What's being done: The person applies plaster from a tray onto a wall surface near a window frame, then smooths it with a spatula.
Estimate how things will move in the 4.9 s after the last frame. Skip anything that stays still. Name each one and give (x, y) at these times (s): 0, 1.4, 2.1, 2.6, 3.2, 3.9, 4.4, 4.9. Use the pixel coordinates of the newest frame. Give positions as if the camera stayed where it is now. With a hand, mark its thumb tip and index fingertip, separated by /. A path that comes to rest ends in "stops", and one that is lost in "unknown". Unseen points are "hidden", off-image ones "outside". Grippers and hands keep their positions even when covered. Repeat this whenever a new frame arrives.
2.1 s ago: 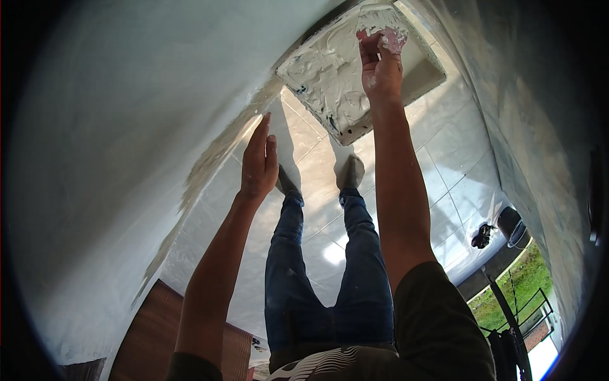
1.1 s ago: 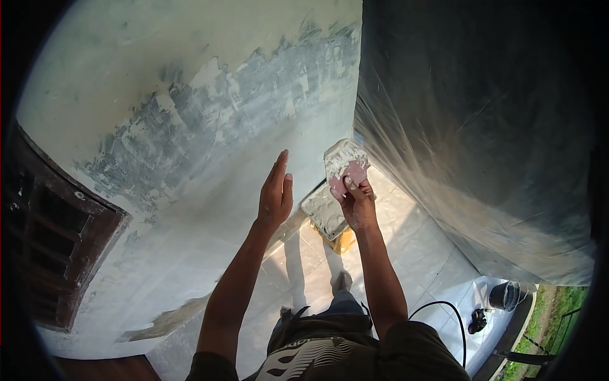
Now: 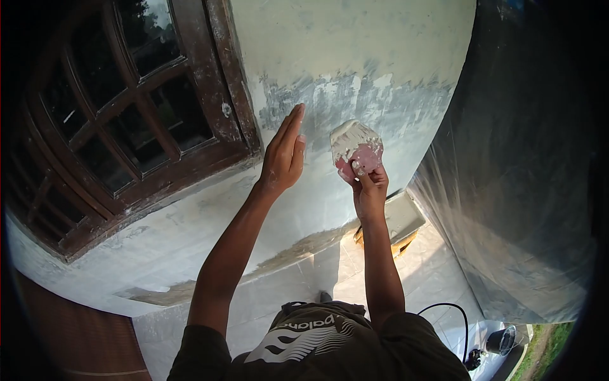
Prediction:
pink plastic putty spatula: (357, 150) (252, 132) (255, 108) (258, 118) (269, 109) (257, 101) (253, 95) (249, 91)
left hand: (300, 136)/(301, 108) (234, 68)/(239, 44) (232, 68)/(238, 45) (232, 67)/(238, 45) (232, 68)/(239, 46) (231, 68)/(239, 45) (230, 69)/(239, 48) (220, 67)/(233, 46)
right hand: (356, 164)/(357, 154) (251, 151)/(250, 132) (250, 131)/(249, 111) (251, 140)/(252, 121) (261, 132)/(264, 112) (253, 126)/(255, 106) (251, 121)/(251, 102) (250, 117)/(247, 95)

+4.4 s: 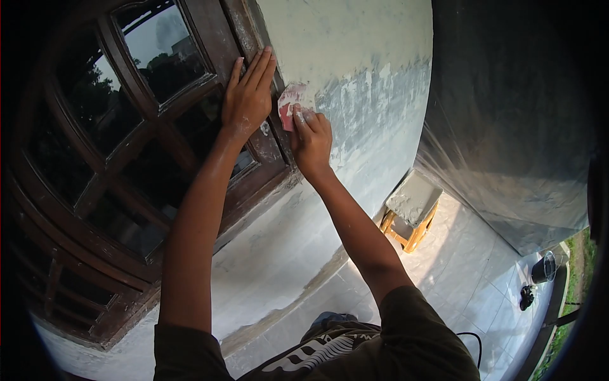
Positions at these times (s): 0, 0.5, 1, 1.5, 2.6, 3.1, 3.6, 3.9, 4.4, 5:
pink plastic putty spatula: (294, 105) (291, 101) (307, 124) (286, 84) (308, 129) (292, 156) (286, 152) (297, 99) stops
left hand: (263, 81)/(272, 57) (254, 80)/(266, 56) (249, 80)/(262, 55) (243, 80)/(255, 53) (245, 78)/(257, 52) (252, 79)/(266, 59) stops
right hand: (297, 132)/(296, 112) (296, 128)/(293, 104) (311, 142)/(305, 133) (295, 107)/(289, 86) (308, 149)/(308, 130) (292, 170)/(292, 152) (285, 170)/(286, 148) (299, 125)/(301, 104) (299, 127)/(300, 107) (309, 124)/(303, 103)

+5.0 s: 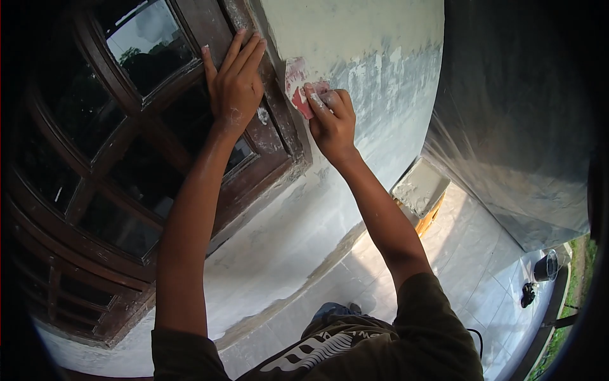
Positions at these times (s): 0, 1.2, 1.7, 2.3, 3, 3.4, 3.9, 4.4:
pink plastic putty spatula: (304, 87) (298, 144) (296, 125) (299, 142) (307, 119) (304, 125) (301, 106) (298, 122)
right hand: (313, 112)/(306, 88) (298, 165)/(296, 145) (299, 150)/(295, 129) (299, 161)/(296, 141) (304, 143)/(304, 119) (304, 151)/(302, 127) (304, 133)/(300, 109) (296, 147)/(297, 125)

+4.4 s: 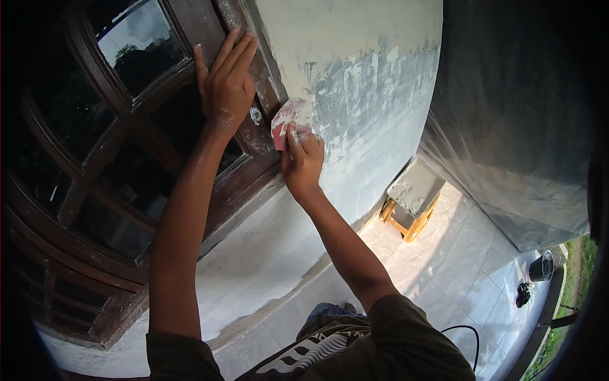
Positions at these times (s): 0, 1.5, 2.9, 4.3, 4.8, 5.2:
pink plastic putty spatula: (291, 122) (299, 118) (285, 128) (273, 161) (275, 171) (278, 126)
right hand: (289, 148)/(290, 126) (289, 140)/(294, 120) (277, 154)/(282, 127) (274, 180)/(270, 157) (273, 182)/(273, 162) (270, 155)/(269, 133)

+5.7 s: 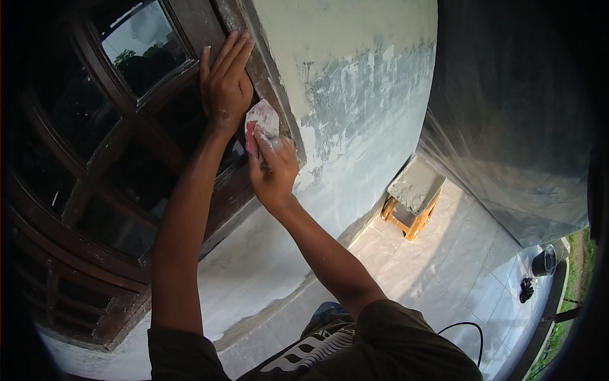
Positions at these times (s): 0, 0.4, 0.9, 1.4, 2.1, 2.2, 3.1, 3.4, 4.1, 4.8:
pink plastic putty spatula: (262, 127) (273, 110) (258, 119) (272, 86) (283, 122) (280, 140) (407, 121) (434, 119) (443, 142) (428, 196)
left hand: (237, 60)/(254, 39) (238, 60)/(255, 39) (237, 61)/(254, 39) (245, 63)/(252, 39) (237, 61)/(252, 38) (236, 61)/(253, 38) (405, 74)/(409, 61) (426, 87)/(429, 77) (424, 120)/(423, 114) (412, 182)/(411, 177)
right hand: (260, 146)/(260, 125) (263, 139)/(267, 116) (258, 135)/(260, 111) (265, 110)/(266, 82) (274, 149)/(275, 125) (281, 163)/(282, 139) (414, 127)/(410, 120) (438, 127)/(436, 121) (446, 147)/(442, 143) (432, 200)/(431, 198)

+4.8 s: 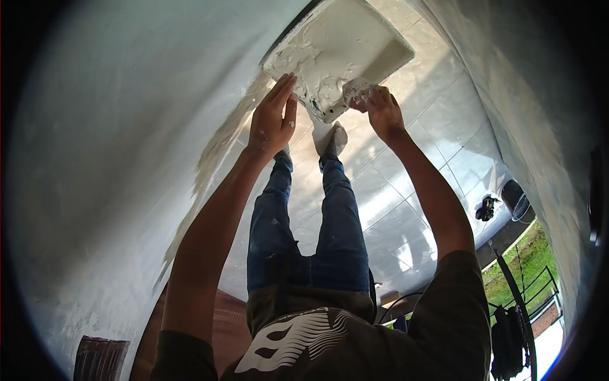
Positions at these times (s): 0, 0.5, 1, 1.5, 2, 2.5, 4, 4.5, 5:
pink plastic putty spatula: (360, 94) (371, 106) (381, 109) (309, 71) (293, 64) (289, 67) (359, 31) outside hidden
left hand: (294, 96)/(295, 78) (314, 104)/(315, 88) (306, 105)/(306, 90) (265, 106)/(262, 90) (257, 109)/(254, 96) (258, 116)/(256, 102) (250, 129)/(245, 103) (160, 349)/(131, 348) outside
right hand: (367, 106)/(364, 100) (370, 119)/(374, 116) (386, 118)/(383, 114) (311, 77)/(313, 79) (296, 68)/(299, 71) (292, 68)/(291, 67) (363, 43)/(359, 35) (273, 376)/outside outside

